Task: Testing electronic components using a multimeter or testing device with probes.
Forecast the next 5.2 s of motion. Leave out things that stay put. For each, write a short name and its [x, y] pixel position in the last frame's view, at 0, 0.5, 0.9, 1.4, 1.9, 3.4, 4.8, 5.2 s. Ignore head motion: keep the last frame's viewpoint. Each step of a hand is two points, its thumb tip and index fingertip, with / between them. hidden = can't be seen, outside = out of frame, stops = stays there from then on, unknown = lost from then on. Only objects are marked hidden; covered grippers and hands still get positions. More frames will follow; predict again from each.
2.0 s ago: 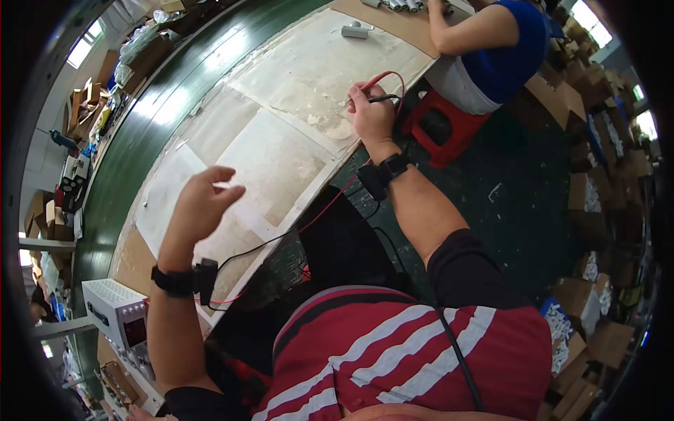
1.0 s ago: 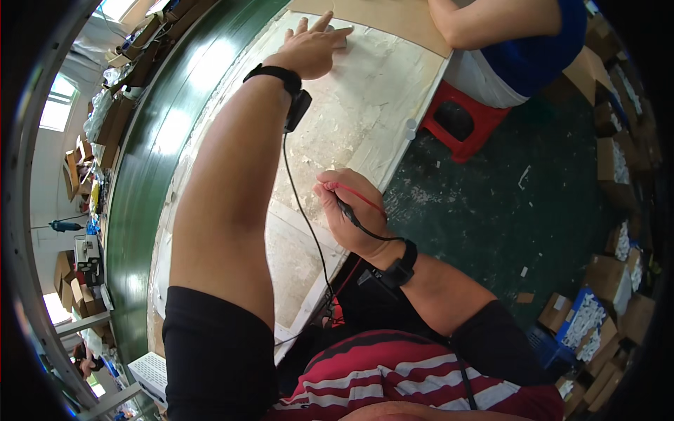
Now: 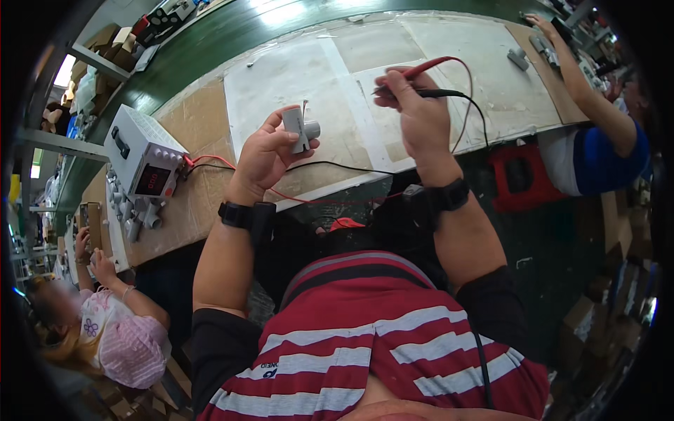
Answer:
red and black test probes: [413, 83] [379, 94] [365, 100] [347, 94] [359, 102] [351, 113] [346, 119] [346, 119]
gray T-shaped component with wires: [299, 129] [281, 136] [293, 132] [290, 133] [305, 117] [297, 127] stops
left hand: [297, 135]/[302, 110] [283, 135]/[298, 120] [294, 142]/[310, 127] [296, 130]/[271, 121] [317, 123]/[299, 107] [314, 120]/[299, 112] [304, 129]/[285, 113] [304, 130]/[285, 113]
right hand: [400, 72]/[393, 72] [356, 91]/[354, 92] [342, 104]/[344, 104] [326, 93]/[325, 96] [338, 102]/[337, 105] [328, 117]/[334, 116] stops

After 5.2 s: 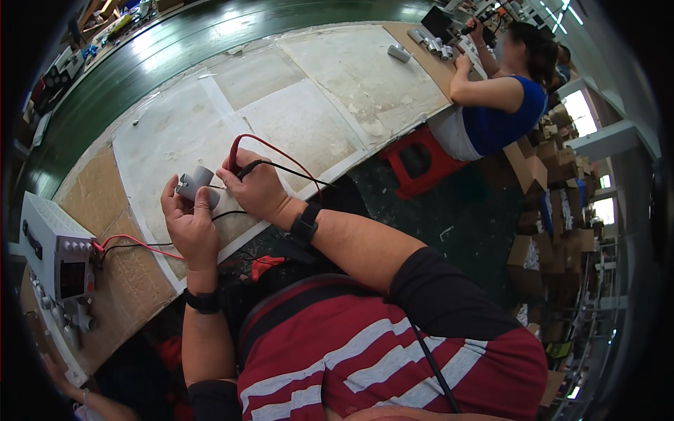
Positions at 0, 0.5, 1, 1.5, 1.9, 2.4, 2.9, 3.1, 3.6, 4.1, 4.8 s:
red and black test probes: [239, 165] [236, 169] [227, 174] [231, 173] [293, 132] [290, 140] [279, 148] [272, 150] [257, 191] [261, 194] [305, 136]
gray T-shaped component with wires: [197, 186] [197, 186] [196, 187] [192, 189] [155, 244] [92, 350] [85, 343] stops
left hand: [201, 188]/[179, 175] [202, 189]/[179, 176] [199, 188]/[178, 176] [204, 187]/[182, 176] [171, 235]/[137, 227] [89, 344]/[91, 349] [97, 342]/[93, 343] [153, 286]/[141, 276] [242, 229]/[244, 224] [237, 230]/[241, 234] [228, 227]/[225, 225]
right hand: [221, 171]/[226, 168] [219, 175]/[225, 171] [214, 178]/[222, 173] [218, 173]/[224, 174] [274, 129]/[272, 130] [266, 141]/[266, 142] [257, 151]/[258, 154] [253, 148]/[253, 153] [239, 202]/[242, 206] [245, 201]/[240, 206] [282, 141]/[279, 143]

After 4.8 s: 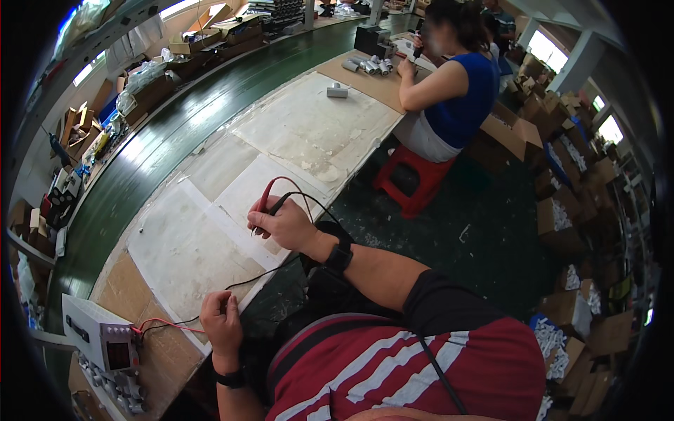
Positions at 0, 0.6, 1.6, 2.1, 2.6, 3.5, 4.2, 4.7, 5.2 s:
red and black test probes: [266, 207] [293, 179] [294, 178] [287, 188] [309, 188] [367, 200] [303, 215] [254, 204] [224, 216]
gray T-shaped component with wires: [337, 92] [337, 92] [337, 92] [337, 92] [337, 92] [338, 100] [191, 278] [194, 246] [195, 247]
left hand: [231, 297]/[229, 295] [231, 298]/[229, 296] [234, 293]/[232, 292] [214, 293]/[215, 293] [257, 148]/[252, 143] [333, 110]/[337, 99] [199, 277]/[186, 262] [201, 246]/[192, 231] [199, 240]/[196, 229]
right hand: [249, 218]/[249, 220] [283, 181]/[284, 173] [284, 179]/[288, 170] [280, 187]/[280, 180] [294, 191]/[293, 185] [350, 201]/[345, 196] [289, 212]/[282, 205] [239, 204]/[236, 202] [210, 218]/[211, 217]

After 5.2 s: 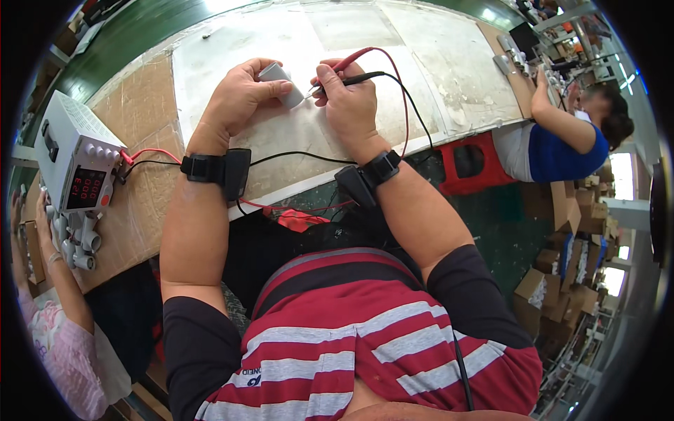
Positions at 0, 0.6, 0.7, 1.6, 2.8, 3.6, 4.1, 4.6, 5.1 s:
red and black test probes: [339, 75] [341, 73] [341, 72] [340, 77] [333, 76] [380, 74] [396, 91] [403, 96] [383, 95]
gray T-shaped component with wires: [280, 85] [284, 87] [285, 86] [285, 85] [289, 82] [267, 84] [119, 292] [104, 246] [105, 251]
left hand: [290, 81]/[286, 68] [296, 85]/[290, 68] [296, 86]/[290, 68] [290, 82]/[289, 66] [285, 80]/[283, 58] [259, 78]/[260, 56] [135, 258]/[115, 256] [117, 227]/[83, 229] [104, 233]/[73, 231]
right hand: [322, 66]/[319, 66] [319, 66]/[319, 67] [319, 66]/[319, 67] [314, 72]/[318, 76] [312, 74]/[317, 76] [363, 63]/[357, 69] [382, 79]/[377, 80] [384, 84]/[381, 83] [365, 88]/[362, 89]

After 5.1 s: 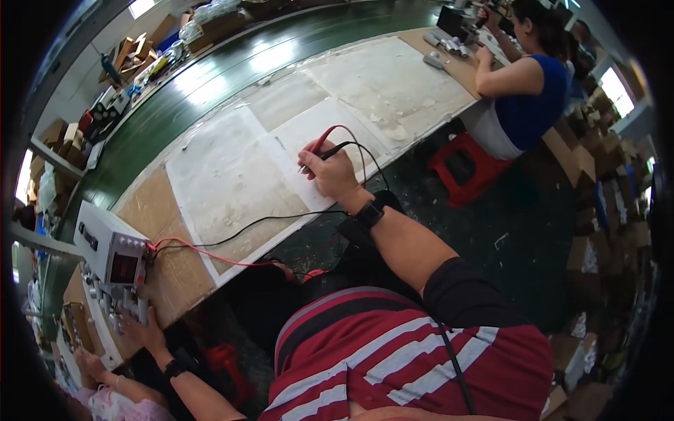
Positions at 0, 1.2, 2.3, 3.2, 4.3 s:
red and black test probes: [320, 151] [295, 160] [293, 199] [288, 203] [281, 198]
left hand: [145, 308]/[118, 306] [226, 247]/[219, 234] [269, 230]/[272, 232] [268, 235]/[269, 239] [265, 224]/[269, 227]
right hand: [303, 152]/[303, 153] [285, 165]/[289, 162] [273, 207]/[274, 211] [270, 215]/[268, 214] [266, 208]/[263, 205]

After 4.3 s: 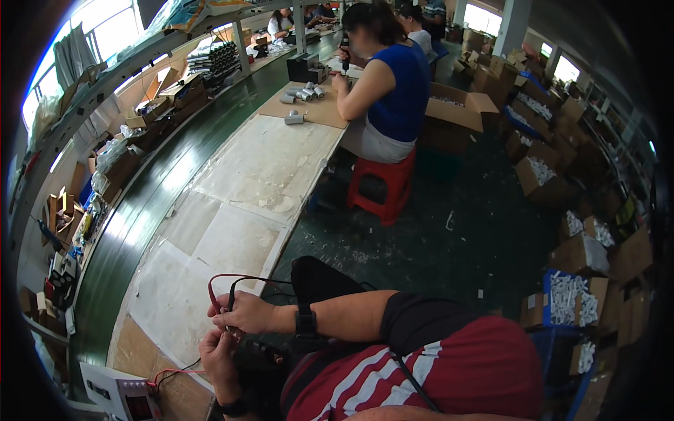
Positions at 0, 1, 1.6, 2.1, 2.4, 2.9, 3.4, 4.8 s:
red and black test probes: [222, 306] [226, 304] [228, 305] [227, 303] [228, 304] [227, 305] [226, 306] [245, 234]
right hand: [215, 319]/[213, 318] [214, 316]/[215, 318] [218, 318]/[221, 320] [217, 317]/[220, 319] [219, 320]/[222, 321] [216, 317]/[217, 318] [216, 318]/[216, 319] [232, 242]/[233, 243]

